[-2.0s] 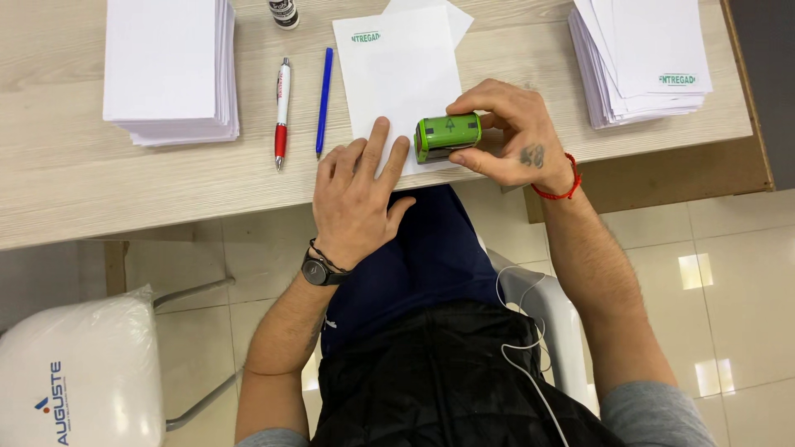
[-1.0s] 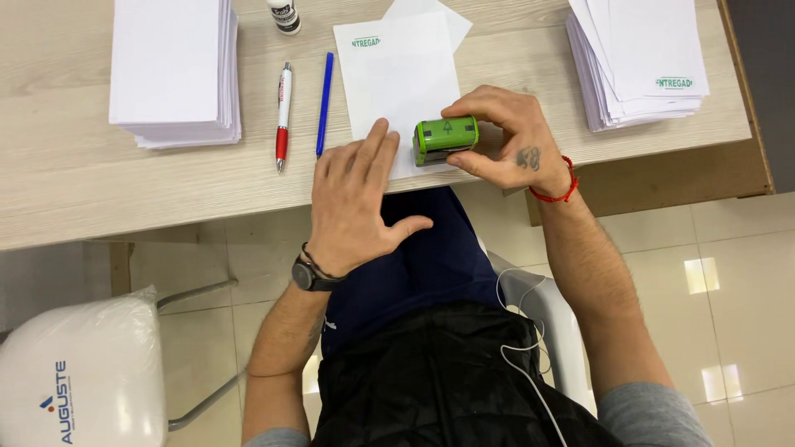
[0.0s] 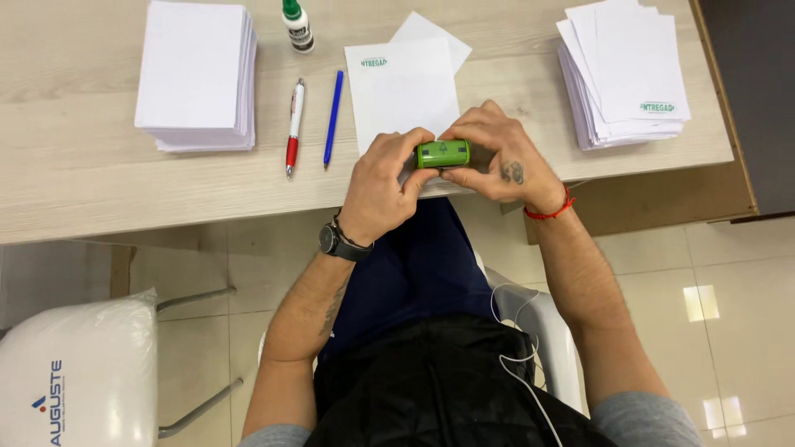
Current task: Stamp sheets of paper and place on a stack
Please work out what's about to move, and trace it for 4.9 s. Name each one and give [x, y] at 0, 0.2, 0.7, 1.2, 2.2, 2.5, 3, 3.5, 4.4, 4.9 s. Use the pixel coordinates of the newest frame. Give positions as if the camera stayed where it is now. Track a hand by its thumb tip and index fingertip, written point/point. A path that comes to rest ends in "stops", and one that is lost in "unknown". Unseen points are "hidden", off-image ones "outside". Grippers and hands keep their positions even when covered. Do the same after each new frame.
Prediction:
green and black self-inking stamp: [442, 154] [443, 155] [444, 155] [444, 153] [420, 38] [419, 44] [412, 45] stops
small white paper sheet: [416, 114] [416, 114] [416, 114] [416, 114] [416, 114] [416, 114] [427, 146] [757, 55] [643, 67] [643, 67]
left hand: [440, 171]/[432, 136] [438, 172]/[431, 136] [438, 172]/[431, 137] [438, 172]/[431, 135] [412, 196]/[379, 186] [421, 200]/[377, 187] [413, 209]/[381, 181] [420, 207]/[373, 191] stops
right hand: [439, 177]/[440, 143] [438, 177]/[439, 144] [440, 177]/[442, 144] [443, 177]/[441, 142] [425, 60]/[434, 30] [430, 69]/[435, 19] [419, 206]/[416, 187] [769, 64]/[789, 76] [493, 248]/[497, 258] [337, 292]/[374, 310]

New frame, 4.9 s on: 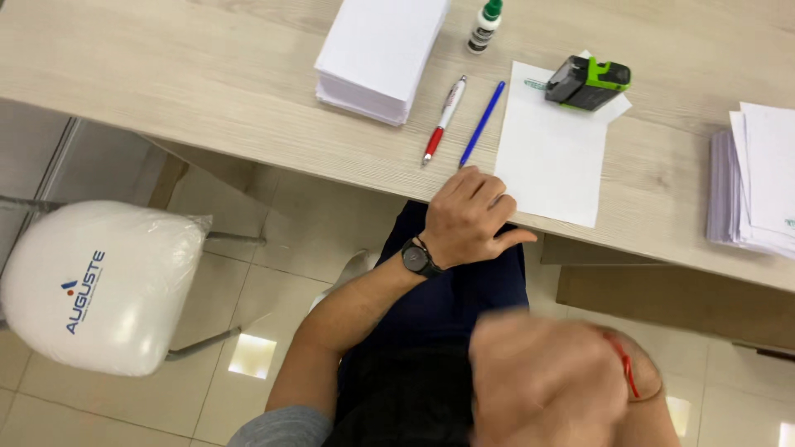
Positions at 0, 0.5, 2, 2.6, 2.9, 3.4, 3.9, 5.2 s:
green and black self-inking stamp: [588, 83] [588, 83] [588, 83] [601, 77] [614, 70] [647, 143] [606, 192] [589, 194]
small white paper sheet: [380, 40] [389, 35] [580, 168] [585, 161] stops
left hand: [542, 239]/[499, 210] [544, 227]/[513, 196] [537, 233]/[502, 200] [532, 230]/[541, 196] [532, 231]/[537, 194] [533, 226]/[533, 189] [536, 228]/[533, 188] [526, 226]/[532, 188]
right hand: [465, 296]/[491, 325] [411, 109]/[414, 90] [595, 215]/[611, 190] [609, 75]/[624, 64] [632, 67]/[641, 58] [643, 156]/[666, 118] [589, 206]/[606, 166] [572, 213]/[592, 167]

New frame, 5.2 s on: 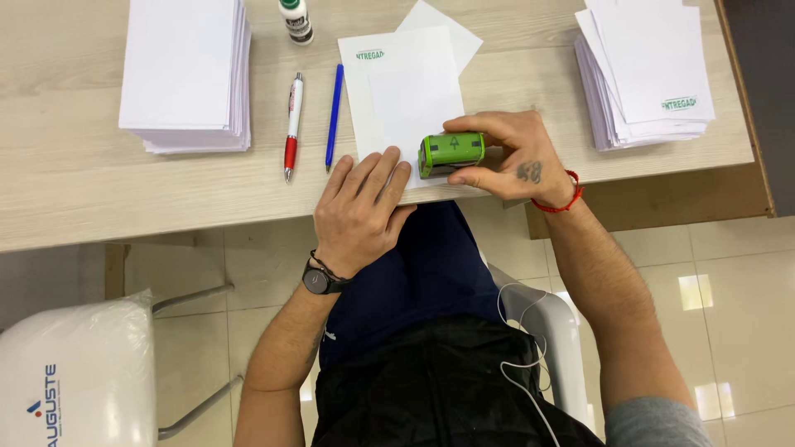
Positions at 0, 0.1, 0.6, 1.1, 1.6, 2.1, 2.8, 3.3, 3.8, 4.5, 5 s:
green and black self-inking stamp: [451, 154] [451, 153] [451, 153] [450, 152] [446, 157] [444, 157] [459, 120] [432, 18] [414, 29] stops
small white paper sheet: [419, 125] [419, 125] [419, 125] [419, 125] [419, 125] [419, 125] [419, 125] [419, 125] [419, 125] [494, 155] [697, 34]
left hand: [421, 201]/[409, 163] [420, 200]/[409, 163] [421, 200]/[407, 162] [422, 200]/[408, 161] [423, 202]/[408, 160] [418, 201]/[409, 160] [419, 198]/[407, 160] [419, 196]/[406, 162] [418, 199]/[407, 160] [413, 208]/[393, 154] [413, 203]/[392, 159]
right hand: [448, 177]/[449, 124] [447, 176]/[449, 125] [447, 179]/[446, 120] [445, 176]/[446, 128] [436, 176]/[437, 137] [438, 175]/[437, 136] [465, 138]/[466, 91] [444, 39]/outside [436, 47]/outside [548, 168]/[545, 182] [690, 84]/[692, 82]

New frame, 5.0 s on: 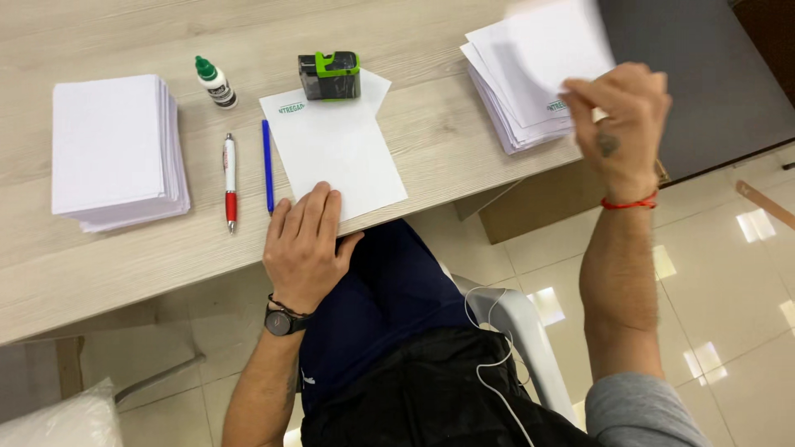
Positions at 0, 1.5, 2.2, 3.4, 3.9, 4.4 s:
small white paper sheet: [559, 47] [533, 81] stops
small white paper sheet: [108, 144] [108, 144] [119, 148] [351, 171] [349, 169] [353, 164]
left hand: [364, 229]/[336, 192] [369, 222]/[346, 191] [367, 216]/[353, 197] [373, 231]/[318, 188] [376, 236]/[331, 187] [375, 230]/[344, 191]
right hand: [570, 85]/[571, 83] [304, 247]/[308, 237] [181, 171]/[167, 168] [402, 197]/[396, 184] [382, 203]/[390, 182] [351, 100]/[357, 51]

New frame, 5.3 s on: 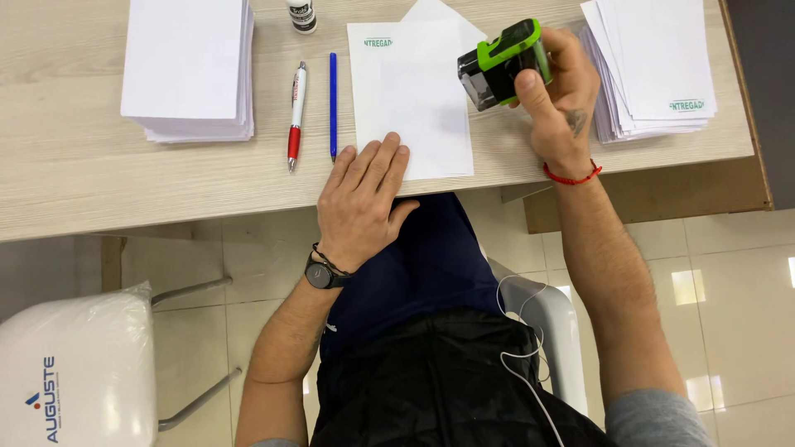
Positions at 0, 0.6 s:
green and black self-inking stamp: [503, 67] [459, 132]
right hand: [527, 72]/[522, 40] [465, 148]/[467, 104]

